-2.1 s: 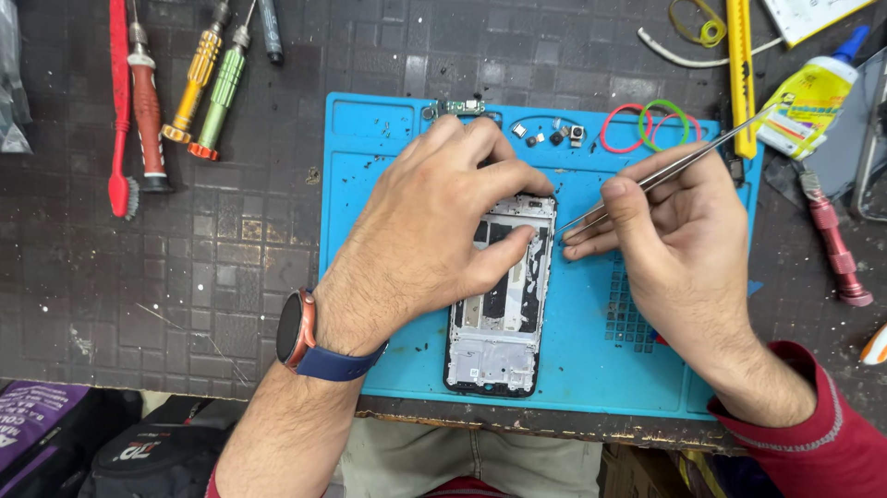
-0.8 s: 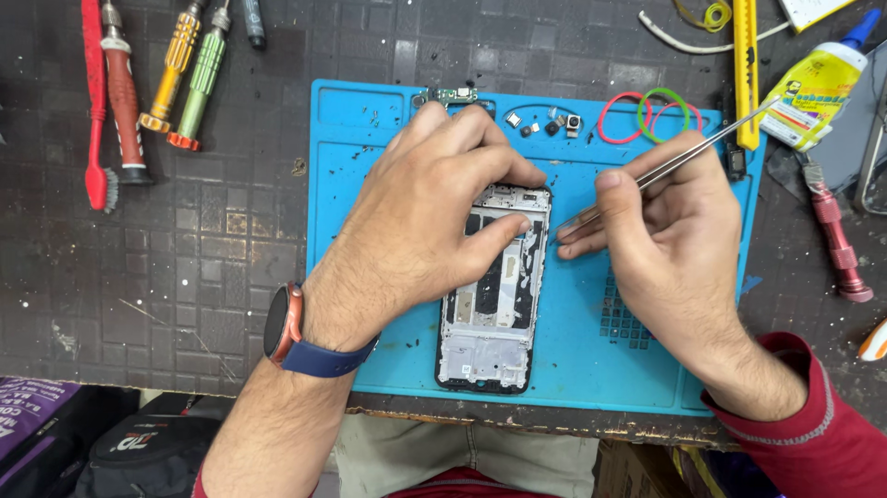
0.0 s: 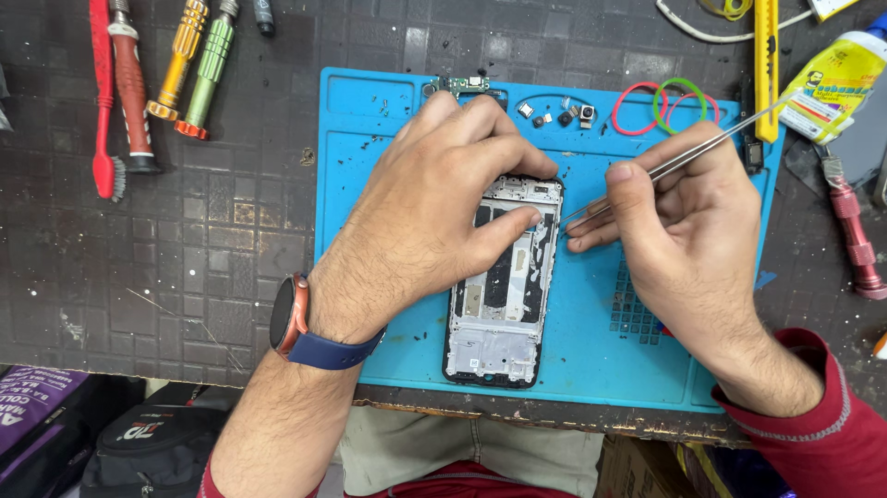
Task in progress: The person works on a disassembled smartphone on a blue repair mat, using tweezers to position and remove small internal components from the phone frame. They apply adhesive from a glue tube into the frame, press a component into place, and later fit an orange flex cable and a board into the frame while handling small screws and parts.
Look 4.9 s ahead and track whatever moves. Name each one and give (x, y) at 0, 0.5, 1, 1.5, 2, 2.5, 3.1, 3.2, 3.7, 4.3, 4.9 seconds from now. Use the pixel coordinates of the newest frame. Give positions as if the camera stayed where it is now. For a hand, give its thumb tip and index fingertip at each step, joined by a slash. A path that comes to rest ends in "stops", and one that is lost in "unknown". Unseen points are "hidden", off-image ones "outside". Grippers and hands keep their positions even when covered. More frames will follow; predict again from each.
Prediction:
metal tweezers: (676, 162) (680, 163) (679, 162) (683, 165) (682, 167) (676, 156) (721, 159) (618, 228) (575, 242) (560, 239) (639, 165)
right hand: (621, 167)/(642, 167) (621, 170)/(640, 173) (626, 166)/(645, 168) (620, 177)/(641, 176) (630, 169)/(648, 171) (614, 175)/(629, 174) (649, 186)/(645, 187) (598, 234)/(596, 205) (587, 238)/(561, 224) (579, 241)/(557, 219) (627, 186)/(625, 174)

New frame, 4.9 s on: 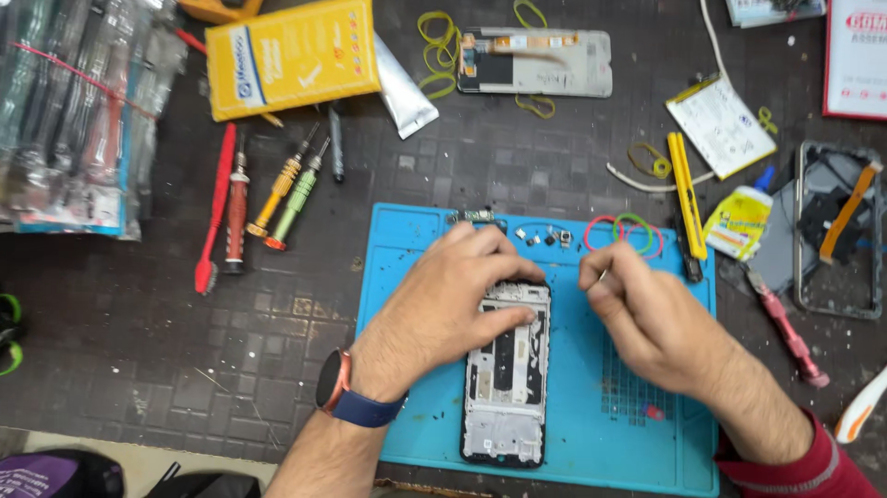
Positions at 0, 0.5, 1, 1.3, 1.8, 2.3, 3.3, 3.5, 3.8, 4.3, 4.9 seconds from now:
metal tweezers: (603, 275) (647, 284) (616, 315) (638, 306) (625, 322) (615, 327) (636, 324) (657, 306) (675, 279) (667, 278) (700, 264)
left hand: (527, 323)/(534, 282) (526, 319)/(536, 281) (526, 319)/(536, 281) (525, 322)/(532, 284) (525, 319)/(533, 281) (526, 319)/(532, 281) (526, 323)/(531, 282) (525, 322)/(534, 276) (545, 315)/(544, 297) (538, 309)/(536, 301) (514, 288)/(507, 279)
right hand: (596, 291)/(594, 282) (615, 285)/(639, 304) (628, 346)/(622, 355) (632, 307)/(610, 292) (591, 330)/(593, 309) (584, 333)/(586, 312) (594, 317)/(600, 312) (618, 307)/(621, 295) (644, 284)/(653, 268) (638, 283)/(644, 271) (665, 267)/(674, 251)

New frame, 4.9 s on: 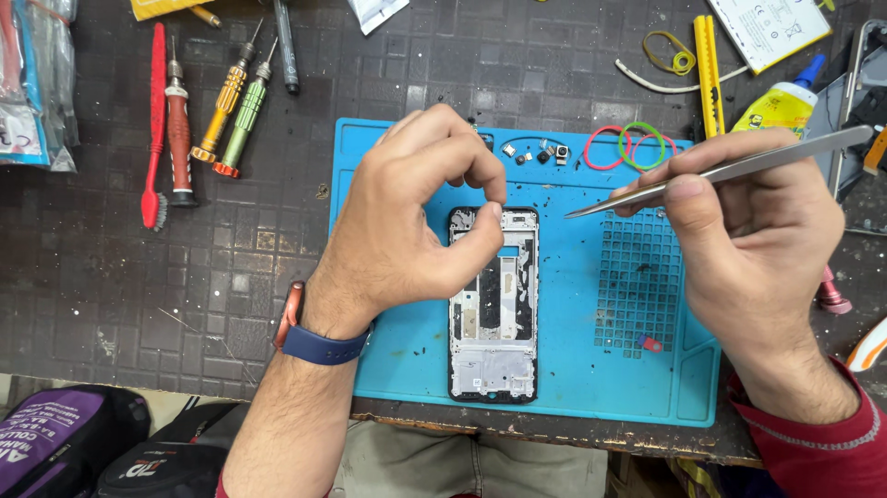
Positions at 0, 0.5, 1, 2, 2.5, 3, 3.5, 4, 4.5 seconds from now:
metal tweezers: (718, 173) (633, 213) (627, 218) (710, 202) (739, 183) (746, 183) (788, 173) (764, 189) (749, 198)
left hand: (491, 210)/(482, 198) (507, 219)/(502, 208) (507, 216)/(502, 205) (512, 217)/(503, 210) (493, 188)/(482, 177) (400, 57)/(400, 50) (511, 184)/(524, 128) (530, 268)/(541, 251) (520, 265)/(534, 255)
right hand: (674, 179)/(687, 159) (597, 232)/(610, 208) (591, 235)/(604, 211) (668, 200)/(706, 189) (699, 182)/(728, 169) (699, 186)/(736, 166) (744, 183)/(762, 157) (730, 199)/(714, 164) (708, 209)/(687, 181)

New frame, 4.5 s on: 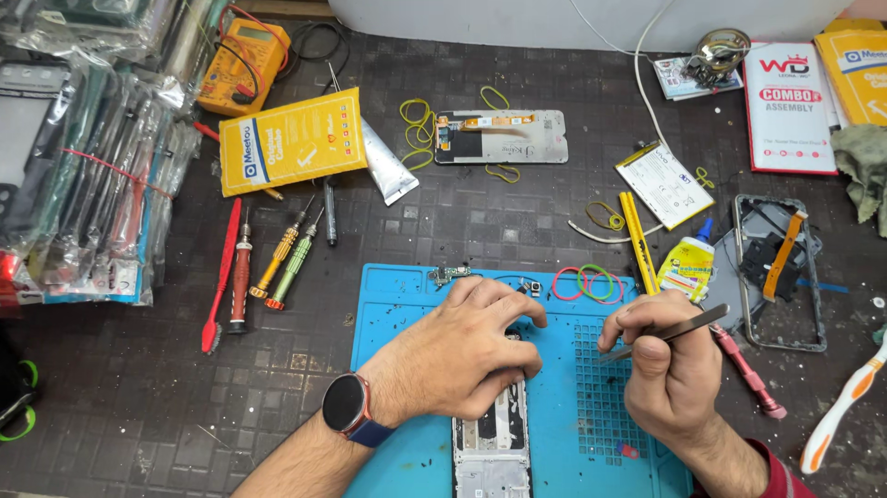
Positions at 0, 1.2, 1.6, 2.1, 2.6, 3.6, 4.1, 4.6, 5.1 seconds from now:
metal tweezers: (671, 332) (648, 362) (668, 368) (691, 321) (765, 246) (646, 253) (632, 258) (626, 255) (622, 262)
smartphone frame: (492, 422) (571, 366) (579, 362) (535, 308) (506, 385) (522, 398) (506, 384) stops
left hand: (510, 385)/(520, 376) (526, 357)/(496, 342) (526, 344)/(492, 317) (471, 278)/(476, 243) (514, 337)/(540, 319) (549, 464)/(572, 378) (551, 390)/(545, 329) (442, 287)/(438, 265) (439, 284)/(436, 274)
right hand: (642, 341)/(628, 317) (593, 380)/(606, 364) (604, 374)/(626, 358) (772, 362)/(662, 335) (737, 273)/(740, 245) (668, 270)/(670, 234) (658, 268)/(677, 261) (647, 268)/(662, 262) (654, 269)/(652, 268)

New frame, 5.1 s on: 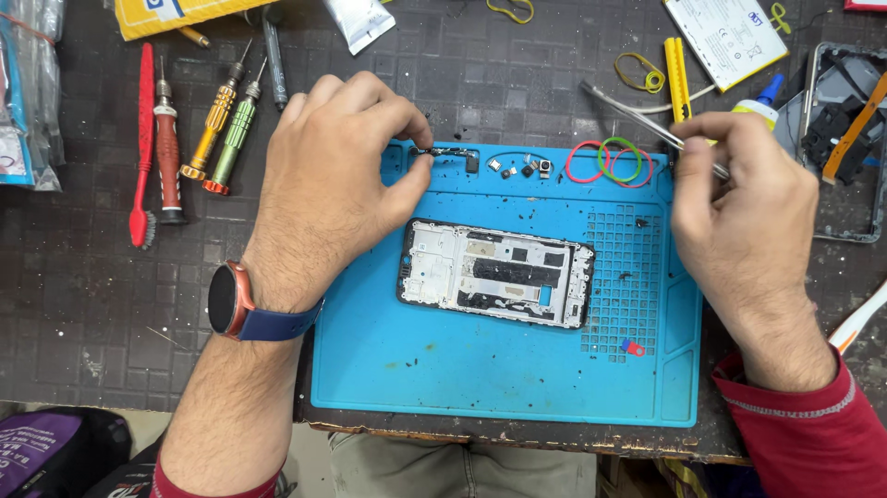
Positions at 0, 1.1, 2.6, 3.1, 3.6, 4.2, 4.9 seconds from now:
metal tweezers: (654, 129) (720, 177) (603, 277) (698, 178) (731, 131) (787, 98) (753, 100)
small green circuit board: (434, 151) (586, 228) (549, 250) (579, 227) (594, 219) (651, 218) (633, 228)
left hand: (420, 157)/(416, 143) (543, 243)/(544, 229) (533, 259)/(500, 264) (522, 233)/(493, 230) (452, 189)/(444, 195) (391, 97)/(349, 82) (466, 142)/(440, 108)
right hand: (695, 136)/(692, 135) (580, 248)/(641, 244) (554, 265)/(606, 276) (581, 244)/(643, 248) (595, 232)/(654, 233) (663, 220)/(702, 225) (649, 219)/(684, 230)

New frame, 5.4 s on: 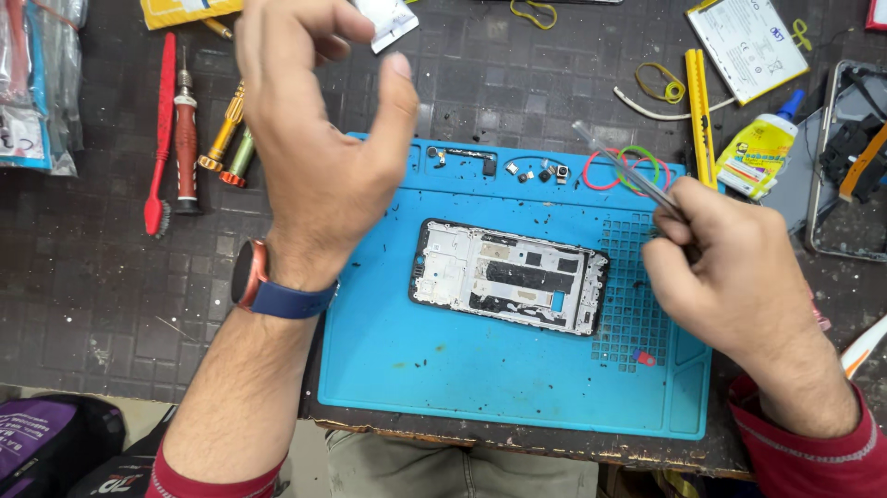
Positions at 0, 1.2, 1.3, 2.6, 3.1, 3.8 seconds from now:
metal tweezers: (635, 176) (702, 119) (694, 120) (645, 117) (643, 114) (641, 110)
left hand: (390, 69)/(360, 55) (431, 148)/(421, 144) (430, 145)/(421, 143) (482, 138)/(501, 137) (501, 166)/(517, 167) (494, 182)/(492, 165)
right hand: (672, 238)/(699, 246) (677, 177)/(719, 197) (677, 174)/(714, 194) (702, 173)/(726, 151) (696, 167)/(725, 154) (688, 164)/(715, 158)

